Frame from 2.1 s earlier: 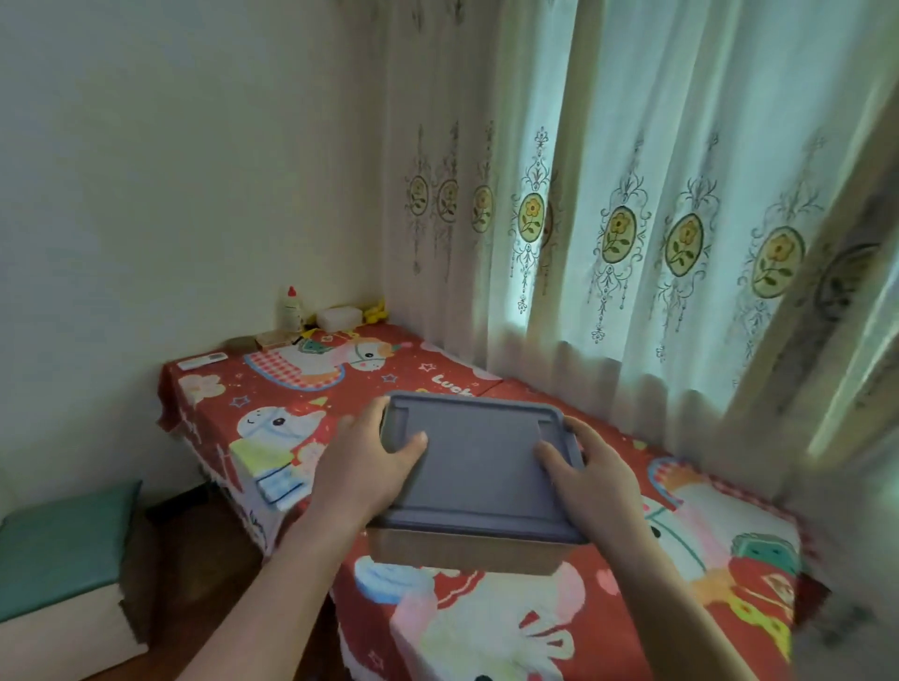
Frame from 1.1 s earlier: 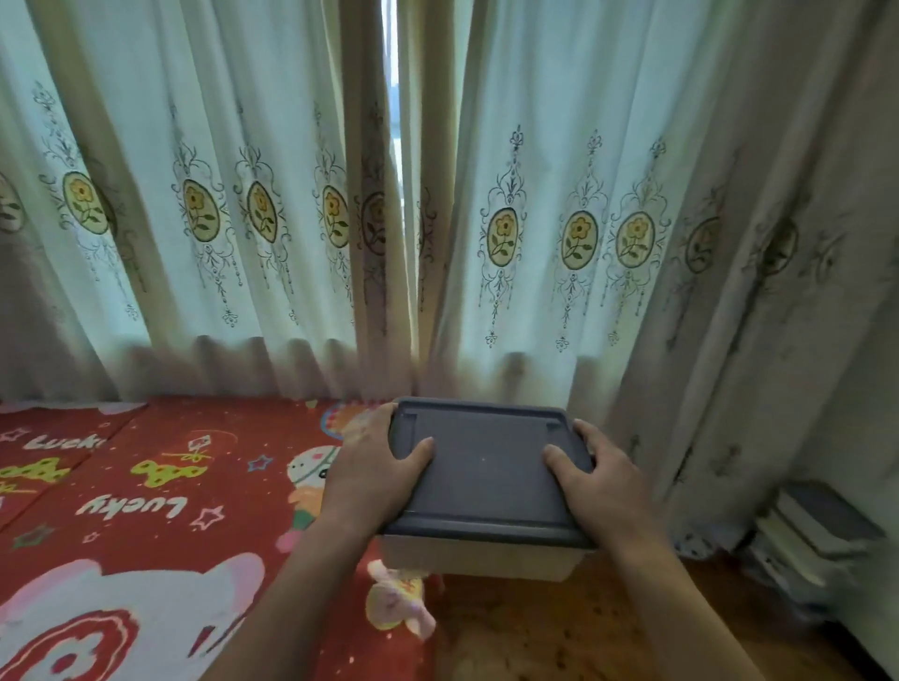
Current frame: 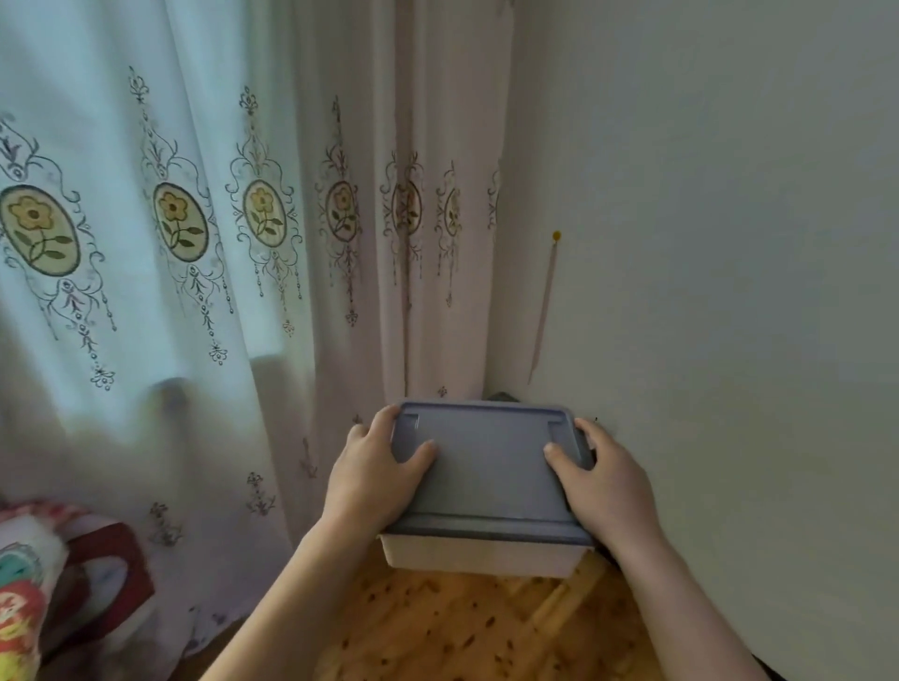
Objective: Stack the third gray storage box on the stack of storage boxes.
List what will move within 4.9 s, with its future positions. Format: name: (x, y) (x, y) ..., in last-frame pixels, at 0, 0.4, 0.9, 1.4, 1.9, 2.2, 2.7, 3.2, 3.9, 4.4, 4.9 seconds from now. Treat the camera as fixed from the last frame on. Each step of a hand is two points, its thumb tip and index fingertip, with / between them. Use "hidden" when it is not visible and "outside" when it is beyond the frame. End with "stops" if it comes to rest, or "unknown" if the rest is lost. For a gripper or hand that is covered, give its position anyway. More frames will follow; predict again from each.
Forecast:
white storage box with gray lid: (485, 483) (460, 408) (443, 367) (478, 340) (514, 313) (517, 310) (505, 303) (509, 317) (512, 368) (507, 394) (506, 395)
left hand: (433, 435)/(396, 394) (426, 376)/(405, 348) (421, 343)/(407, 321) (458, 322)/(443, 307) (494, 300)/(480, 290) (500, 298)/(488, 288) (496, 296)/(490, 290) (500, 310)/(497, 304) (503, 360)/(501, 354) (502, 382)/(501, 375) (501, 381)/(501, 375)
right hand: (548, 440)/(572, 415) (518, 387)/(542, 372) (495, 353)/(520, 343) (518, 332)/(537, 324) (547, 307)/(561, 302) (548, 308)/(565, 305) (533, 305)/(550, 304) (530, 322)/(548, 321) (533, 371)/(548, 371) (530, 395)/(545, 395) (528, 395)/(544, 395)

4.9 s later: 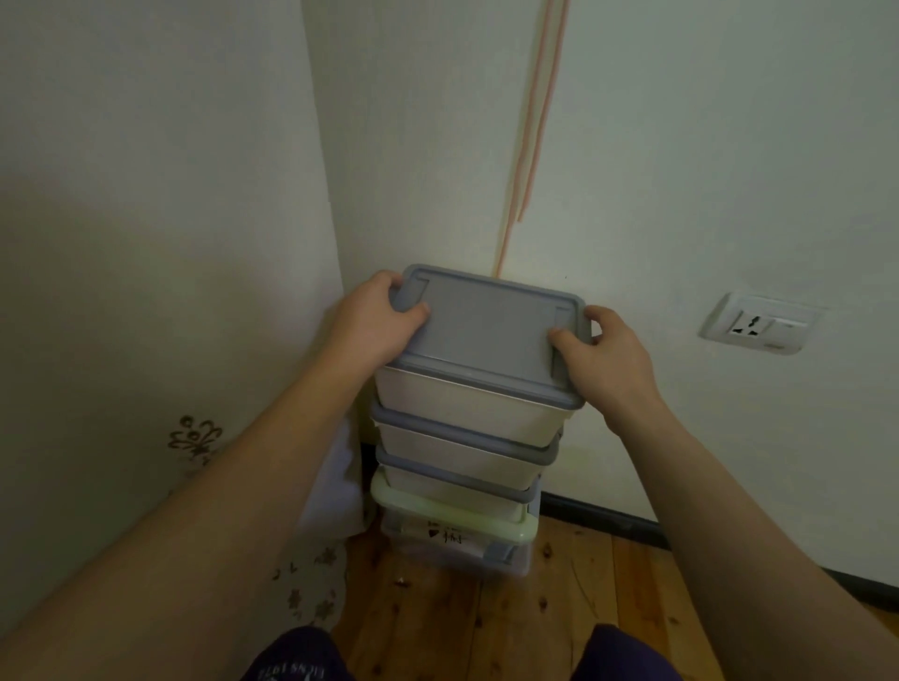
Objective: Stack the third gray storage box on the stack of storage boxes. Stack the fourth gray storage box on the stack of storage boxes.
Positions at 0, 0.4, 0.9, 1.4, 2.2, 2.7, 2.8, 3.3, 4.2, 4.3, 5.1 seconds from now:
white storage box with gray lid: (482, 351) (480, 357) (479, 352) (481, 355) (497, 285) (497, 285) (497, 285) (497, 285) (497, 285) (497, 285) hidden
left hand: (423, 303)/(405, 281) (421, 310)/(404, 289) (420, 309)/(403, 285) (418, 308)/(404, 287) (378, 37)/(349, 29) unknown
right hand: (555, 323)/(586, 303) (553, 330)/(584, 309) (551, 326)/(582, 306) (558, 325)/(586, 306) (599, 5)/(601, 20) unknown

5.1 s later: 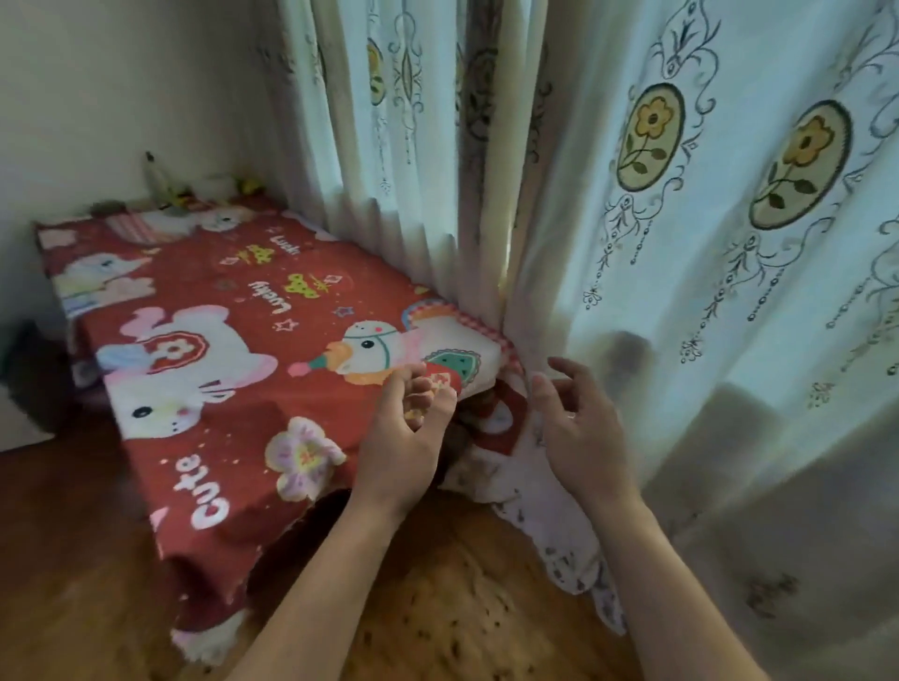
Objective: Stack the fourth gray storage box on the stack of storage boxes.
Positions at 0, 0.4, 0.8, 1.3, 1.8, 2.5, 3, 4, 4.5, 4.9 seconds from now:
left hand: (449, 387)/(435, 367) (170, 430)/(155, 410) outside outside outside outside outside outside (33, 408)/(34, 414) (88, 446)/(86, 449)
right hand: (537, 374)/(544, 358) (301, 385)/(316, 361) (99, 397)/(120, 376) (13, 341)/(31, 325) outside outside outside (17, 367)/(40, 372) (78, 430)/(103, 436) (122, 474)/(146, 476)

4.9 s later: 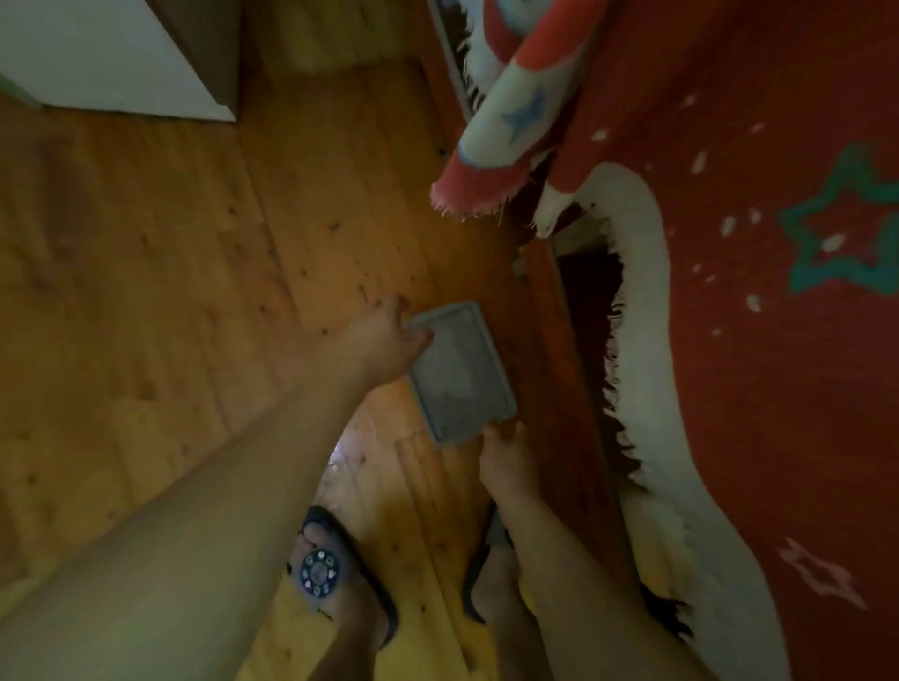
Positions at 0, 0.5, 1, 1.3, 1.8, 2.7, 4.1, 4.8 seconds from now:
white storage box with gray lid: (458, 372) (457, 372) (452, 380) (418, 377) (353, 353) hidden hidden hidden
left hand: (430, 324)/(403, 300) (454, 345)/(432, 306) (438, 338)/(419, 308) (376, 350)/(351, 335) (261, 343)/(221, 340) unknown
right hand: (493, 416)/(518, 413) (478, 405)/(485, 413) (477, 406)/(489, 403) (461, 386)/(478, 368) (422, 326)/(452, 280) unknown

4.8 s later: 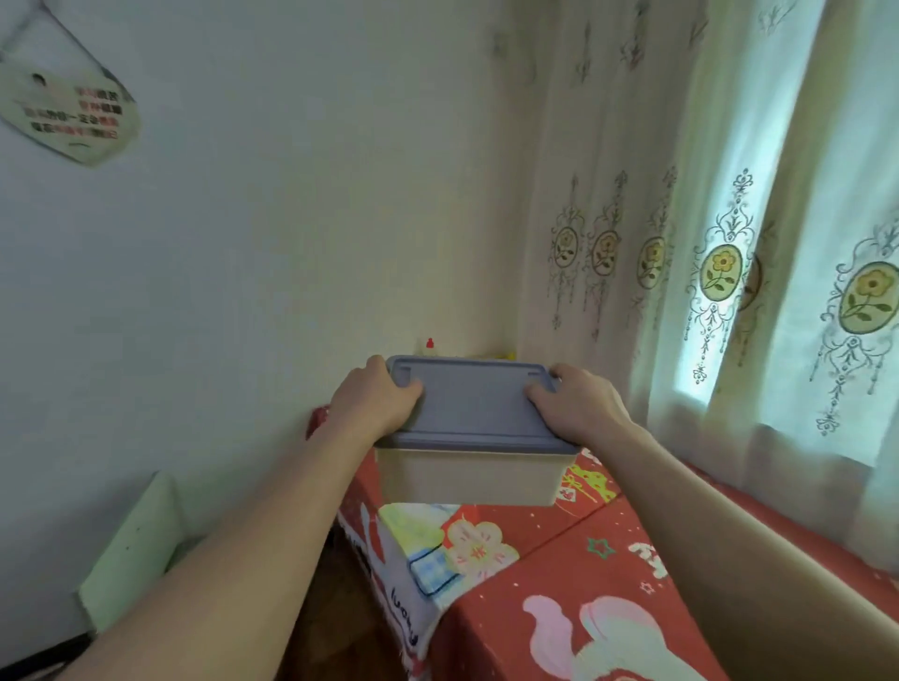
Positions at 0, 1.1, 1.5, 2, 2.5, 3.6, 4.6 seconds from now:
white storage box with gray lid: (475, 425) outside hidden hidden hidden hidden hidden
left hand: (417, 377)/(383, 371) outside outside unknown
right hand: (531, 377)/(545, 379) outside unknown

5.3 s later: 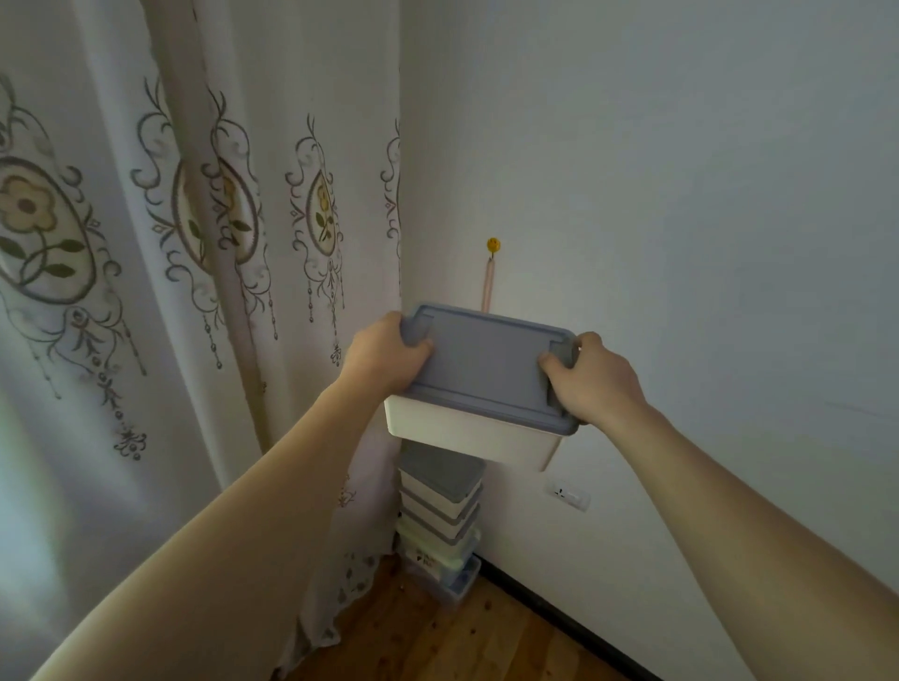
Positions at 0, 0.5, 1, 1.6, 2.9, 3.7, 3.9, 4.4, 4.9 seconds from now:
white storage box with gray lid: (482, 382) (424, 332) (437, 334) (448, 367) (447, 444) stops
left hand: (428, 337)/(409, 332) (388, 297)/(379, 287) (406, 308)/(401, 300) (423, 347)/(417, 339) (427, 420)/(422, 415) stops
right hand: (548, 350)/(571, 349) (470, 311)/(495, 312) (478, 317)/(503, 321) (482, 355)/(503, 359) (479, 439)/(489, 440) (478, 448)/(479, 457) (478, 449)/(480, 458) (476, 444)/(485, 448) (475, 447)/(480, 455)

